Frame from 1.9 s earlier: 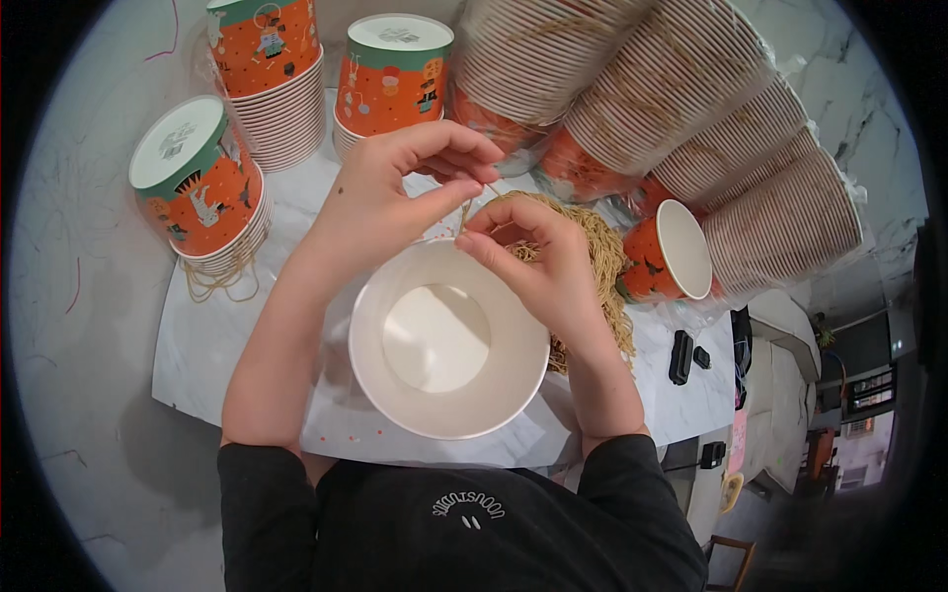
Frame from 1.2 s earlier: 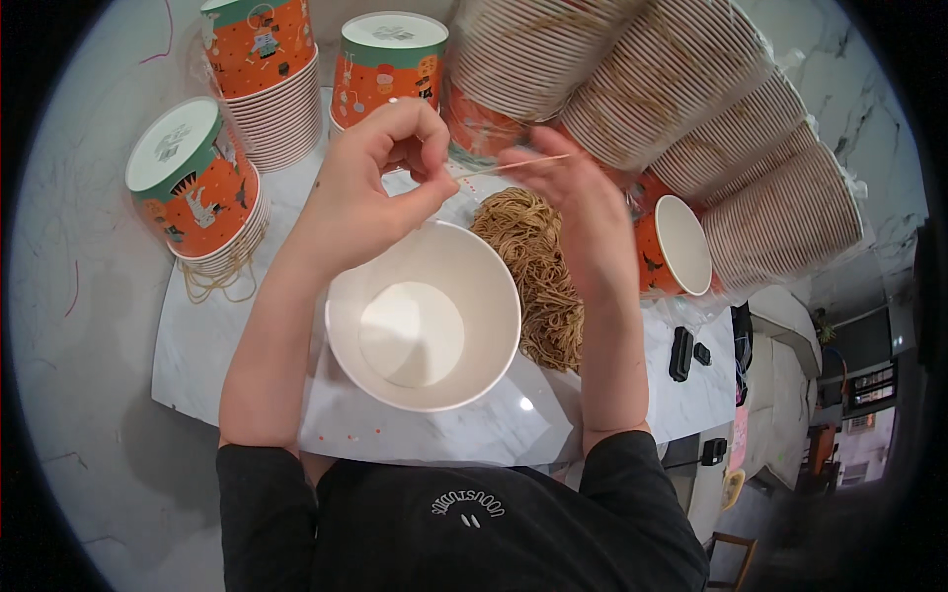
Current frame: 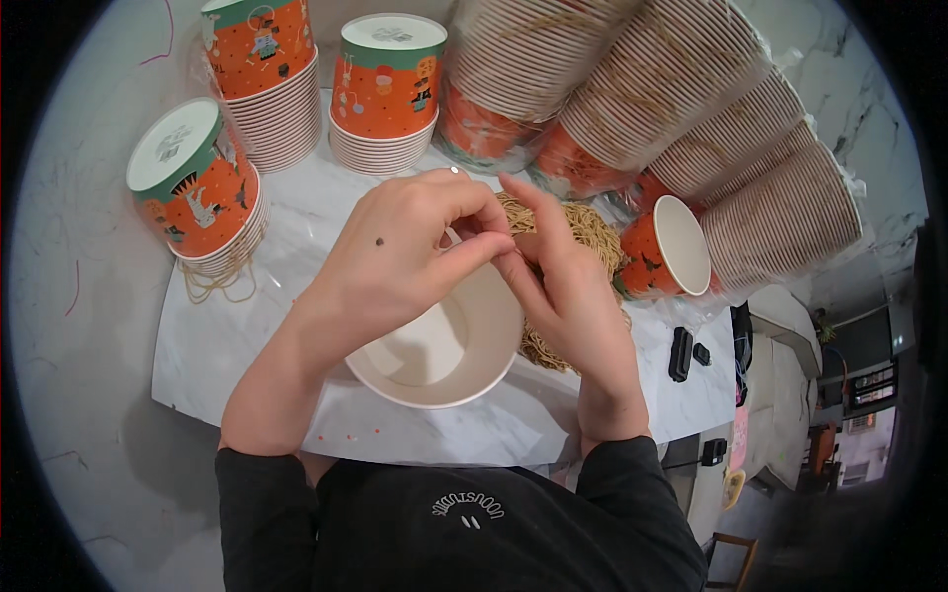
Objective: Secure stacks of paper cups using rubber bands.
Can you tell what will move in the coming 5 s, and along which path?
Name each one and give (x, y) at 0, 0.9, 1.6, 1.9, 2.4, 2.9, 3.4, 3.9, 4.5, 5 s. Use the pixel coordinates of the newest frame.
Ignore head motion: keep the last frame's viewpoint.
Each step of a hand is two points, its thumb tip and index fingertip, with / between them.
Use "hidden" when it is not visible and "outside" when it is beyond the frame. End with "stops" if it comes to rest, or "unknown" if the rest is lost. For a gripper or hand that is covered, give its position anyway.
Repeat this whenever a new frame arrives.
orange paper cup with green base: (436, 323) (436, 326) (447, 278) (447, 252) (475, 293) (467, 284) (482, 292) (487, 285) stops
piece of tan twine: hidden (519, 253) (457, 204) (448, 216) (500, 280) (501, 268) (531, 227) (535, 222) (524, 220) (519, 230)
left hand: (492, 242)/(493, 227) (504, 242)/(505, 242) (442, 379)/(463, 367) (477, 313)/(474, 298) (479, 229)/(511, 221) (481, 219)/(502, 214) (487, 189)/(488, 200) (490, 191)/(484, 222) (476, 202)/(510, 209) (484, 222)/(518, 218)
right hand: (499, 256)/(509, 189) (512, 263)/(523, 244) (809, 478)/(796, 472) (567, 388)/(575, 376) (522, 286)/(530, 265) (515, 278)/(526, 261) (543, 243)/(557, 226) (548, 231)/(559, 220) (537, 232)/(550, 220) (535, 242)/(545, 229)

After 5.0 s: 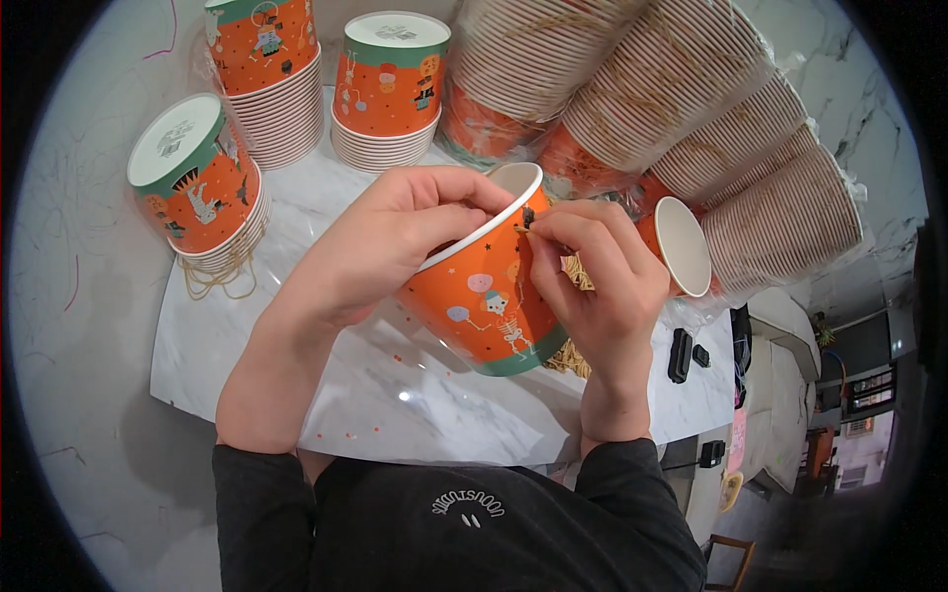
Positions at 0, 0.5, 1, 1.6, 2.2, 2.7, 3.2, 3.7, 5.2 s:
orange paper cup with green base: (483, 281) (465, 294) (467, 318) (455, 338) (473, 357) (474, 348) (475, 339) (474, 343) (470, 347)
piece of tan twine: (523, 229) (517, 237) (525, 268) (466, 332) (403, 399) (432, 357) (433, 339) (415, 352) (425, 342)
left hand: (488, 221)/(522, 218) (495, 251)/(513, 237) (493, 267)/(486, 271) (527, 263)/(526, 280) (484, 247)/(492, 231) (462, 223)/(445, 221) (466, 205)/(461, 196) (424, 239)/(425, 226) (461, 236)/(458, 243)
right hand: (538, 242)/(549, 229) (528, 259)/(531, 241) (543, 275)/(542, 253) (524, 281)/(538, 242) (513, 272)/(509, 253) (492, 265)/(488, 250) (482, 245)/(484, 238) (486, 230)/(485, 222) (483, 256)/(484, 242)

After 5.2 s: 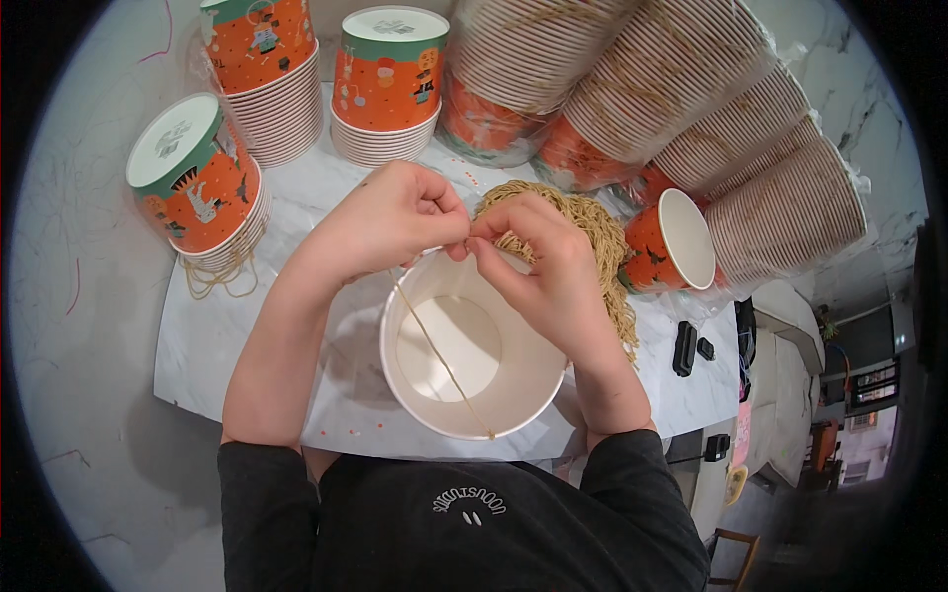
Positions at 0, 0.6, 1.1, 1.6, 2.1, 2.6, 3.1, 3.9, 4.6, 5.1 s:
orange paper cup with green base: (472, 342) (472, 343) (449, 350) (446, 345) (453, 331) (459, 327) (461, 328) (461, 331) (449, 327) (438, 327)
piece of tan twine: (427, 337) (420, 330) (396, 328) (402, 334) (405, 337) (411, 343) (414, 344) (413, 330) (405, 320) (396, 321)
left hand: (462, 229)/(459, 237) (480, 219)/(473, 235) (463, 247)/(461, 250) (460, 230)/(464, 226) (472, 203)/(473, 196) (479, 200)/(486, 184) (473, 196)/(467, 183) (456, 220)/(456, 215) (474, 210)/(460, 214) (458, 205)/(457, 211)
right hand: (484, 249)/(485, 235) (483, 243)/(489, 230) (479, 258)/(481, 245) (482, 241)/(487, 233) (493, 200)/(490, 200) (499, 192)/(490, 197) (492, 197)/(483, 198) (491, 200)/(482, 206) (481, 213)/(479, 212) (474, 213)/(472, 212)

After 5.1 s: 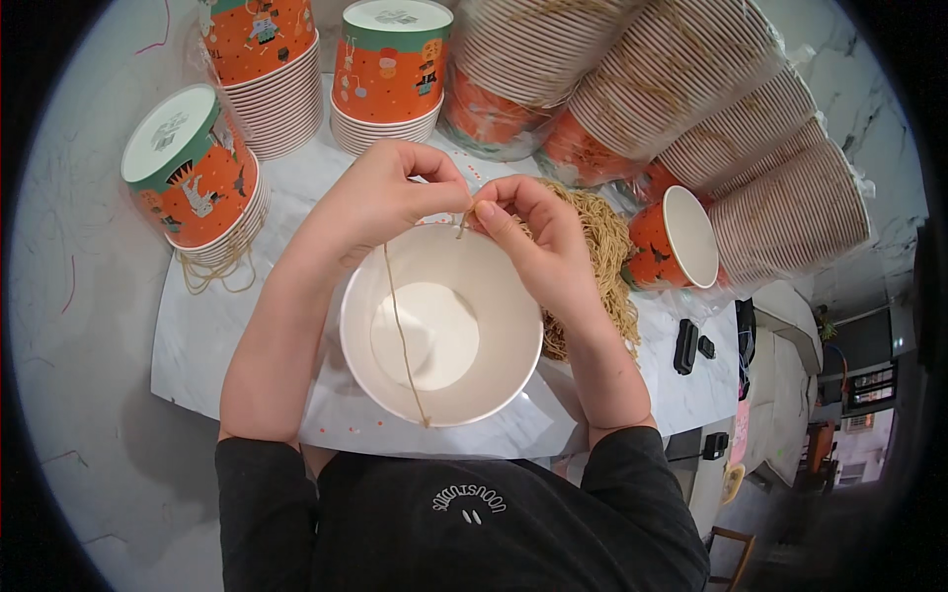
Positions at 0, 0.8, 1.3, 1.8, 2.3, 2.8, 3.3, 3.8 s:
orange paper cup with green base: (441, 324) (440, 326) (441, 328) (433, 333) (452, 342) (448, 337) (430, 325) (475, 123)
piece of tan twine: (398, 318) (397, 319) (393, 323) (414, 324) (411, 396) (450, 322) (420, 296) (537, 263)
left hand: (463, 200)/(462, 206) (469, 221)/(462, 215) (452, 215)/(442, 216) (496, 202)/(490, 169) (513, 280)/(463, 255) (473, 229)/(461, 224) (490, 160)/(497, 182) (430, 383)/(422, 382)
right hand: (479, 209)/(477, 207) (476, 223)/(484, 218) (486, 231)/(494, 223) (467, 235)/(474, 209) (476, 239)/(472, 215) (492, 218)/(493, 194) (474, 253)/(478, 233) (525, 188)/(508, 179)

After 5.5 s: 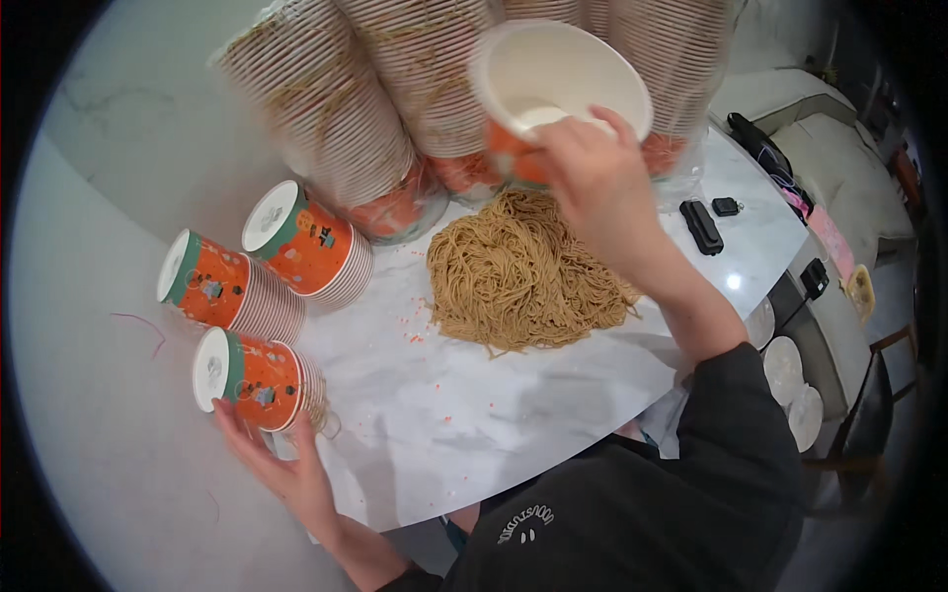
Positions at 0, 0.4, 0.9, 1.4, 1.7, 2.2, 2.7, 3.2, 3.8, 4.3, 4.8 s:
orange paper cup with green base: (560, 101) (376, 378) (382, 367) (381, 365) (374, 361) (388, 343) (396, 341) (388, 345) (395, 335) (389, 333) (396, 362)
piece of tan twine: hidden hidden hidden hidden (361, 301) (322, 432) hidden hidden (370, 303) (379, 311) (394, 307)
left hand: (302, 411)/(215, 406) (399, 442)/(392, 434) (356, 410)/(340, 371) (418, 426)/(385, 352) (423, 419)/(412, 363) (332, 366)/(334, 327) (352, 345)/(335, 296) (357, 362)/(346, 312) (368, 354)/(349, 299) (383, 355)/(361, 297) (373, 336)/(377, 321)
right hand: (559, 180)/(553, 170) (429, 360)/(415, 349) (486, 294)/(478, 290) (471, 283)/(468, 276) (387, 320)/(375, 299) (380, 483)/(365, 476) (391, 327)/(379, 314) (394, 344)/(379, 333) (394, 303)/(381, 289) (408, 312)/(393, 303) (403, 328)/(395, 315)

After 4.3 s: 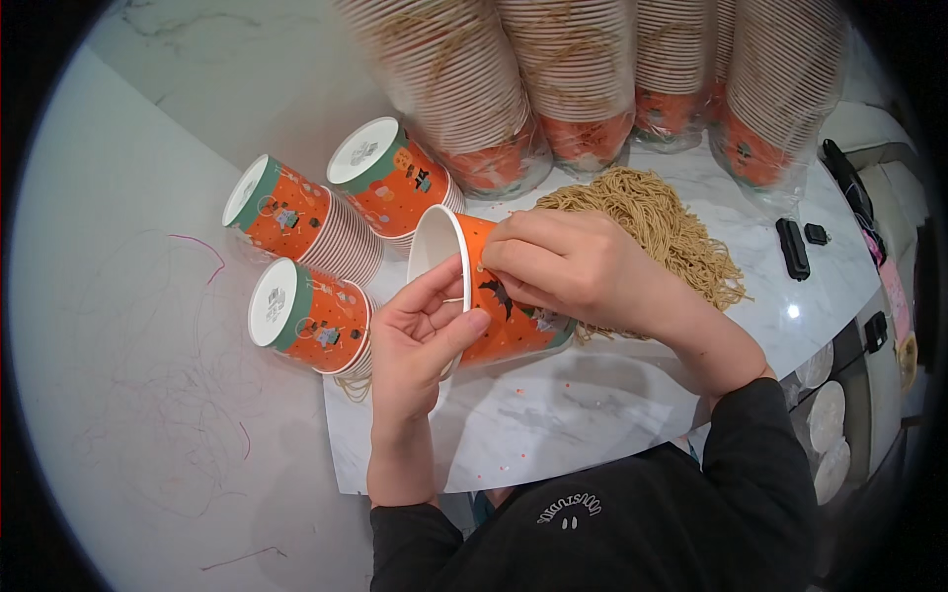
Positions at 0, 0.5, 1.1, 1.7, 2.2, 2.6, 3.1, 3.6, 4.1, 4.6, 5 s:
orange paper cup with green base: (486, 293) (483, 324) (485, 332) (532, 385) (567, 425) (579, 432) (590, 446) (540, 400) (537, 403) (531, 410) (530, 407)
piece of tan twine: (483, 268) (497, 266) (511, 264) (464, 311) (467, 384) (477, 371) (490, 354) (406, 310) (426, 314) (434, 295) (431, 306)
left hand: (478, 315)/(461, 250) (463, 293)/(469, 278) (467, 296)/(461, 286) (441, 305)/(437, 307) (459, 283)/(521, 280) (495, 307)/(516, 340) (450, 285)/(487, 284) (318, 274)/(349, 264) (344, 281)/(367, 259) (412, 271)/(410, 227) (445, 333)/(432, 277)
right hand: (513, 273)/(502, 261) (502, 289)/(497, 275) (535, 262)/(529, 251) (490, 334)/(485, 309) (507, 380)/(503, 371) (520, 385)/(516, 378) (544, 406)/(532, 401) (486, 350)/(479, 341) (479, 326)/(481, 321) (460, 338)/(461, 333) (456, 332)/(455, 321)

